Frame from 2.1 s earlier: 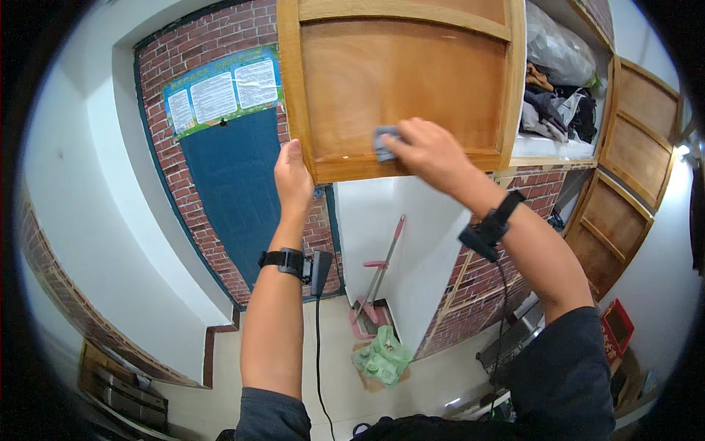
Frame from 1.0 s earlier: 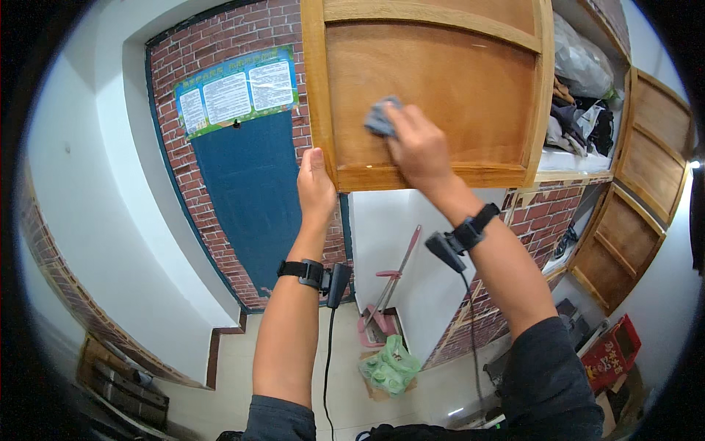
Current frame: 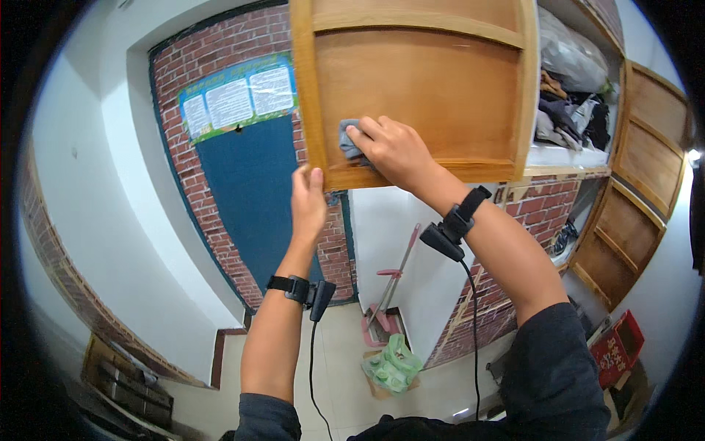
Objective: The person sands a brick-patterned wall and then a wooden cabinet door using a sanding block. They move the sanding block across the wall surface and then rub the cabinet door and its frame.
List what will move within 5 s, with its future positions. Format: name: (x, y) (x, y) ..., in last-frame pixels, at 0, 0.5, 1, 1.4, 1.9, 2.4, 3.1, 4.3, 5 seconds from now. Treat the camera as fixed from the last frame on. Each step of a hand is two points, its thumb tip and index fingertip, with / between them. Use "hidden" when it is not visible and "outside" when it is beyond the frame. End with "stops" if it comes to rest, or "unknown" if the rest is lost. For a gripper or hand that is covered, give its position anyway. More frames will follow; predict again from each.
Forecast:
gray cloth pad: (351, 140) (534, 66) (509, 148) (529, 68) (487, 220) (484, 206) (528, 158) (513, 119) (516, 74)
left hand: (315, 168)/(311, 165) (315, 125)/(284, 114) (375, 154)/(374, 121) (369, 159)/(372, 120) (378, 155)/(380, 123) (437, 201)/(444, 189) (449, 222)/(443, 221) (390, 163)/(392, 161) (337, 148)/(339, 113)
right hand: (367, 149)/(356, 132) (541, 82)/(536, 64) (519, 153)/(515, 139) (539, 85)/(537, 65) (494, 209)/(486, 199) (493, 189)/(467, 187) (535, 146)/(527, 134) (521, 129)/(519, 116) (528, 84)/(521, 64)

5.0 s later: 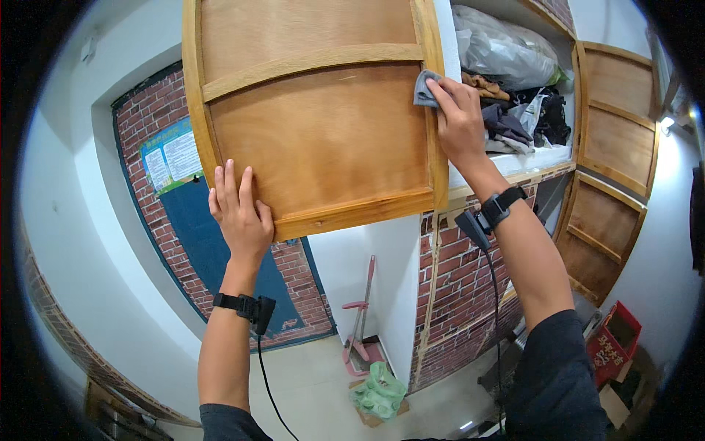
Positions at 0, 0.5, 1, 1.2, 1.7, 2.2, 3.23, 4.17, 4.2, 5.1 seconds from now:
gray cloth pad: (426, 89) outside (426, 61) (422, 59) (347, 60) (325, 46) (316, 45) (395, 22) (412, 22) outside
right hand: (443, 97)/(430, 77) outside (434, 67)/(432, 45) (420, 71)/(427, 54) (364, 67)/(365, 53) (326, 60)/(334, 52) (316, 55)/(324, 46) (392, 41)/(396, 16) (404, 41)/(409, 17) outside

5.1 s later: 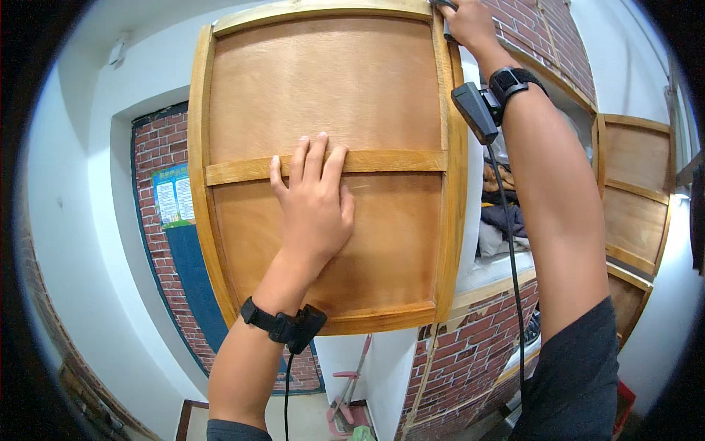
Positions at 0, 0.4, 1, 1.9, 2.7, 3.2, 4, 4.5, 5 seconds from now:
gray cloth pad: (444, 7) (443, 90) (309, 137) (369, 128) (222, 69) (195, 137) outside (323, 3) (436, 2)
wooden two-panel cabinet door: (328, 162) (323, 160) (317, 160) (323, 152) (319, 157) (305, 159) (321, 161) stops
left hand: (336, 187)/(340, 145) (307, 197)/(313, 149) (248, 221)/(240, 211) (233, 239)/(203, 216) (240, 244)/(208, 218) (243, 247)/(211, 218) (248, 252)/(215, 224) (236, 247)/(206, 212) (238, 196)/(234, 159)
right hand: (442, 8)/outside (448, 100)/(441, 76) (304, 146)/(320, 145) (375, 135)/(390, 141) (233, 89)/(244, 85) (211, 141)/(204, 133) (356, 4)/(360, 1) (341, 9)/(346, 14) (444, 7)/(448, 8)

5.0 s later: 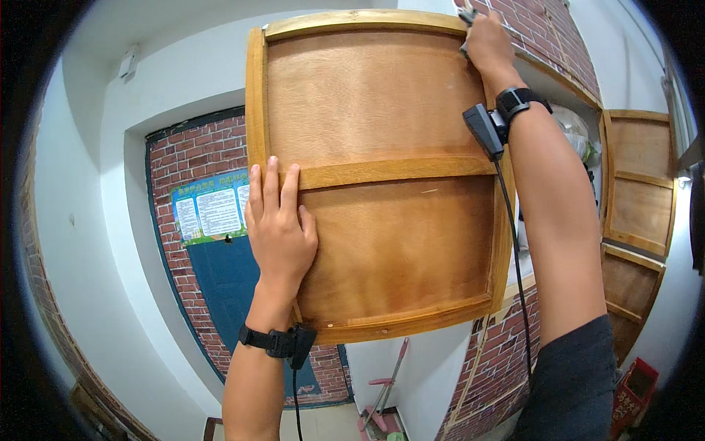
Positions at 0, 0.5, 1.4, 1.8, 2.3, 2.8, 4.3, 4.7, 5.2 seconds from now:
gray cloth pad: (467, 18) (290, 20) (276, 64) (282, 156) (460, 108) (363, 107) (351, 42) (461, 56) (475, 122)
left hand: (296, 206)/(293, 168) (301, 209)/(295, 169) (306, 212)/(298, 169) (297, 208)/(276, 169) (302, 205)/(290, 164) (308, 208)/(294, 168) (306, 212)/(296, 173) (304, 214)/(294, 173) (309, 270)/(297, 236)
right hand: (475, 23)/(477, 23) (312, 28)/(310, 28) (290, 61)/(276, 53) (298, 158)/(278, 155) (461, 116)/(454, 104) (379, 122)/(377, 112) (354, 46)/(354, 47) (470, 54)/(470, 58) (485, 121)/(486, 118)

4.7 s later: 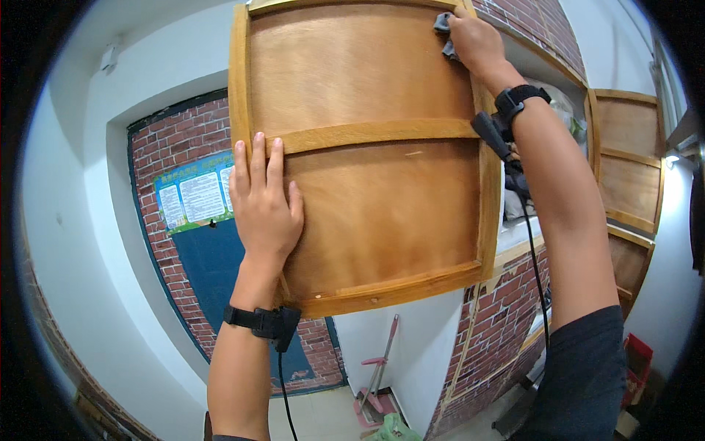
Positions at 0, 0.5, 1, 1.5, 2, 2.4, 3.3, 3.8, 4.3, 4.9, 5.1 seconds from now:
gray cloth pad: (444, 29) (458, 91) (442, 199) (434, 304) (297, 336) (379, 311) (495, 265) (502, 276) (483, 267) (484, 265) (511, 251)
wooden two-panel cabinet door: (367, 132) (368, 125) (367, 122) (366, 118) (368, 123) (367, 129) (381, 125) (402, 140) (398, 139) (426, 152) (453, 146)
left hand: (287, 184)/(277, 142) (295, 242)/(281, 206) (282, 284)/(253, 254) (276, 294)/(243, 264) (263, 289)/(227, 266) (283, 289)/(242, 258) (361, 299)/(353, 269) (440, 294)/(444, 265) (440, 292)/(446, 264) (468, 285)/(458, 258) (472, 276)/(457, 253)
right hand: (452, 27)/(452, 30) (468, 90)/(469, 87) (448, 214)/(451, 193) (450, 295)/(442, 296) (309, 320)/(301, 326) (393, 301)/(392, 295) (506, 255)/(498, 247) (510, 265)/(501, 257) (483, 263)/(484, 251) (486, 269)/(486, 252) (510, 258)/(513, 241)

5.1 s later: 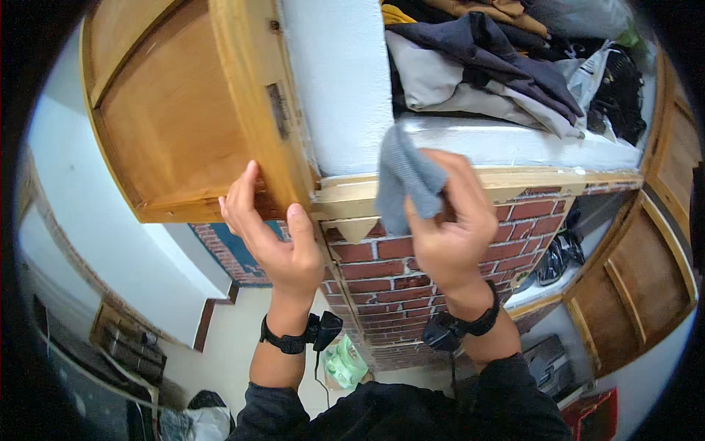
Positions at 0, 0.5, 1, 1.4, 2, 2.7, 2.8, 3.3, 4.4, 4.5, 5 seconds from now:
gray cloth pad: (405, 179) (453, 169) (264, 40) outside (234, 39) outside outside hidden hidden hidden hidden
wooden two-panel cabinet door: (160, 24) (165, 15) (145, 26) (145, 23) (146, 22) (141, 20) (142, 21) (138, 16) (138, 18) stops
left hand: (295, 207)/(251, 165) (287, 207)/(238, 184) (262, 154)/(223, 130) (276, 139)/(230, 125) (271, 140)/(228, 125) (272, 148)/(228, 133) (272, 151)/(228, 136) (283, 162)/(237, 140) (287, 162)/(240, 140) (288, 162)/(241, 140) (287, 156)/(240, 138)
right hand: (407, 192)/(409, 159) (470, 177)/(462, 142) (280, 56)/(272, 45) outside (247, 61)/(238, 47) outside outside unknown

